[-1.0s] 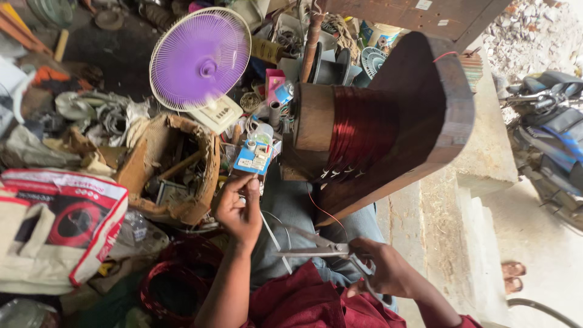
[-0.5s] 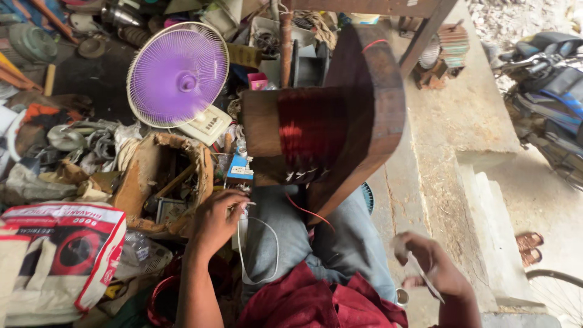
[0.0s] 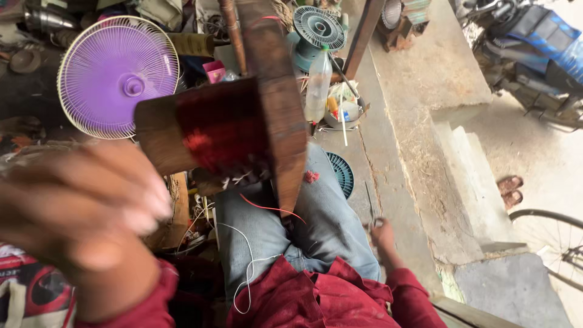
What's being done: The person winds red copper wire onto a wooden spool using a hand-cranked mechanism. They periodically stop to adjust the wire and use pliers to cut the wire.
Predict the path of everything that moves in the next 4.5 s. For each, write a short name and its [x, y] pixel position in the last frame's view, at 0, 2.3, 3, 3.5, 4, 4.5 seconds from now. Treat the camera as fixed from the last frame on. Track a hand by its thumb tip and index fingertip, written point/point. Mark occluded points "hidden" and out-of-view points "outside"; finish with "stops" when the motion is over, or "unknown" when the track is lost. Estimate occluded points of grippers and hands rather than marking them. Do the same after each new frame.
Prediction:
wooden coil winding form: [269, 123] [212, 105] [208, 119] [223, 141] [198, 125] [209, 139]
red copper wire: [223, 128] [223, 78] [221, 89] [246, 114] [216, 88] [222, 123]
left hand: [107, 278]/[130, 231] [216, 8]/outside [149, 9]/[174, 19] [52, 49]/[183, 80] outside/[134, 33] outside/[181, 24]
right hand: [357, 219]/[370, 215] [290, 122]/[287, 116] [291, 131]/[291, 123] [297, 143]/[297, 140] [277, 151]/[279, 151] [332, 199]/[327, 194]

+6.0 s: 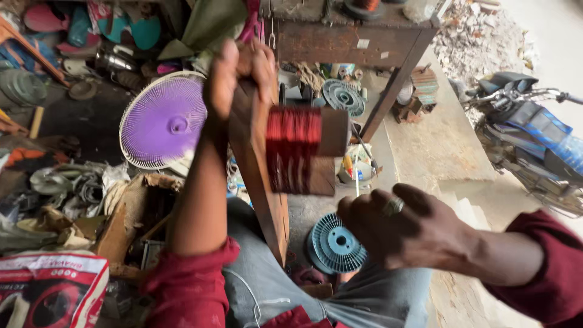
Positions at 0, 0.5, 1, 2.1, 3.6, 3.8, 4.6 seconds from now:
wooden coil winding form: [266, 164] [268, 159] [258, 159] [251, 158] [272, 167] [266, 166] [275, 164]
red copper wire: [293, 149] [293, 147] [283, 155] [272, 148] [298, 172] [292, 174] [303, 159]
left hand: [225, 44]/[260, 95] [235, 58]/[262, 89] [207, 62]/[251, 105] [192, 56]/[235, 96] [239, 100]/[265, 128] [227, 94]/[260, 125] [248, 82]/[273, 112]
right hand: [364, 203]/[344, 195] [358, 48]/[347, 39] [318, 214]/[312, 208] [319, 239]/[309, 234] [358, 80]/[350, 76] [326, 161]/[326, 159] [352, 88]/[349, 81]

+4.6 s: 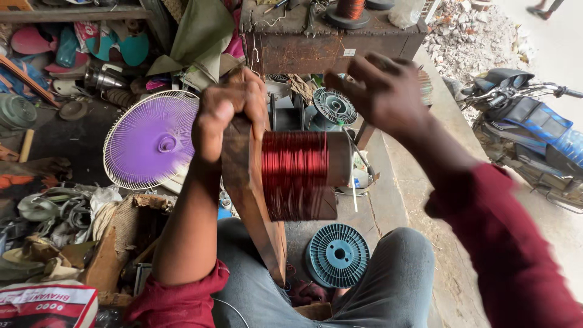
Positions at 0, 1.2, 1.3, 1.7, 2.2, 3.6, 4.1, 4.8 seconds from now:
wooden coil winding form: [260, 187] [247, 187] [242, 183] [249, 180] [243, 188] [239, 183] [237, 199] [245, 192]
red copper wire: [294, 173] [288, 180] [282, 173] [285, 167] [286, 182] [276, 165] [285, 186] [285, 182]
left hand: [224, 105]/[256, 131] [191, 120]/[238, 141] [178, 99]/[232, 129] [189, 88]/[240, 123] [186, 113]/[236, 141] [180, 92]/[230, 124] [173, 137]/[230, 155] [198, 125]/[237, 149]
right hand: [341, 98]/[337, 91] [322, 169]/[320, 162] [316, 213]/[320, 212] [347, 253]/[339, 249] [314, 188]/[313, 177] [358, 299]/[341, 278] [326, 178]/[317, 172] [329, 118]/[313, 109]

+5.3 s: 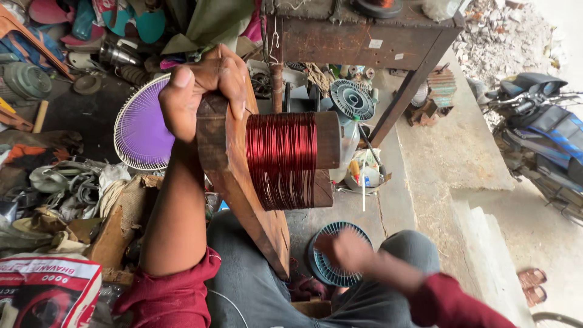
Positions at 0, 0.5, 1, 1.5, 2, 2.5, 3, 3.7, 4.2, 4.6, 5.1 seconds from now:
wooden coil winding form: [246, 173] [263, 180] [255, 180] [262, 173] [260, 189] [262, 176] [271, 199] [256, 181] [261, 190] [255, 187] [264, 196]
red copper wire: [282, 159] [301, 166] [290, 178] [299, 161] [302, 183] [299, 162] [311, 189] [293, 167] [298, 180] [293, 178] [305, 187]
left hand: [182, 74]/[236, 114] [221, 86]/[258, 123] [202, 101]/[247, 136] [212, 75]/[255, 116] [216, 115]/[254, 146] [219, 79]/[260, 115] [240, 138]/[267, 156] [211, 93]/[249, 122] [234, 143]/[253, 146] [214, 119]/[249, 137] [237, 143]/[263, 151]
right hand: [329, 256]/[329, 252] [344, 189]/[338, 178] [335, 197]/[337, 195] [355, 274]/[348, 260] [336, 144]/[337, 142] [356, 299]/[357, 291] [365, 102]/[356, 100] [363, 289]/[355, 280] [328, 160]/[326, 152] [337, 297]/[333, 289] [383, 161]/[393, 147]

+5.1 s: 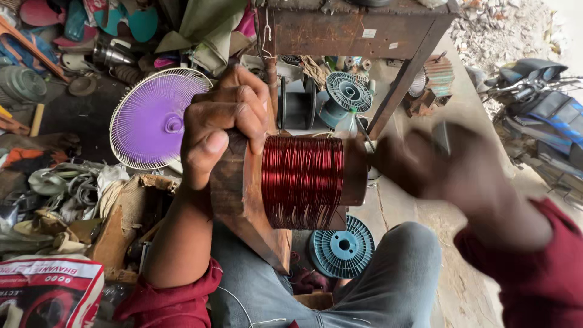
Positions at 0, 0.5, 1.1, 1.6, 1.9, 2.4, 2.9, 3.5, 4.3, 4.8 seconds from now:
wooden coil winding form: [258, 190] [251, 182] [260, 184] [254, 190] [249, 169] [258, 186] [237, 168] [243, 191] [243, 179] [230, 171]
red copper wire: [302, 180] [299, 172] [306, 175] [304, 181] [289, 157] [298, 178] [278, 155] [290, 178] [287, 167] [271, 154]
left hand: [227, 137]/[256, 145] [212, 116]/[244, 137] [237, 115]/[262, 138] [221, 138]/[252, 149] [209, 94]/[245, 110] [223, 130]/[253, 144] [181, 91]/[224, 106] [200, 141]/[235, 146] [201, 109]/[237, 125] [167, 90]/[218, 108]
right hand: [379, 152]/[388, 138] [339, 249]/[339, 245] [372, 193]/[349, 194] [330, 161]/[326, 153] [332, 281]/[331, 274] [363, 96]/[356, 88] [336, 276]/[332, 271] [337, 122]/[337, 105] [356, 128]/[356, 122] [324, 226]/[318, 222]

